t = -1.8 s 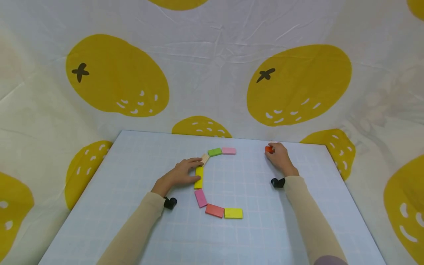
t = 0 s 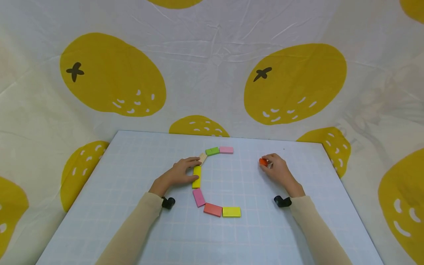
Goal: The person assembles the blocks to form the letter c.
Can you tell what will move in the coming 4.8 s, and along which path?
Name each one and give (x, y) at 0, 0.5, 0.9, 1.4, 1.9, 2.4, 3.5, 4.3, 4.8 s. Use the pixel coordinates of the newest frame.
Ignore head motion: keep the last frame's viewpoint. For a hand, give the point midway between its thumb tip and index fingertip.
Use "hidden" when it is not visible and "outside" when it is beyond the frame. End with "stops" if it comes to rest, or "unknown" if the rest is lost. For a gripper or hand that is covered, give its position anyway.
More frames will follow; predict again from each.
small orange square block: (263, 162) (265, 166) (266, 172) (266, 179) (262, 188) (260, 191) (253, 201) (247, 207) (246, 209)
right hand: (261, 163) (263, 167) (265, 174) (265, 180) (260, 189) (259, 192) (254, 204) (247, 210) (246, 212)

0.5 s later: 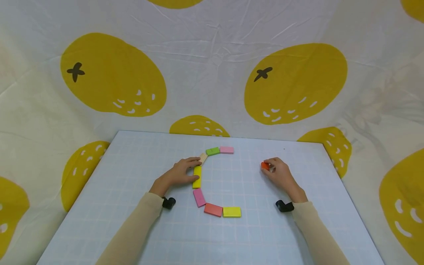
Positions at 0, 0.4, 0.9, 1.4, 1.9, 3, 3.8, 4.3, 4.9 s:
small orange square block: (265, 166) (266, 172) (266, 179) (262, 188) (261, 191) (254, 201) (248, 207) stops
right hand: (263, 167) (266, 174) (266, 181) (260, 189) (259, 192) (254, 204) (248, 210) stops

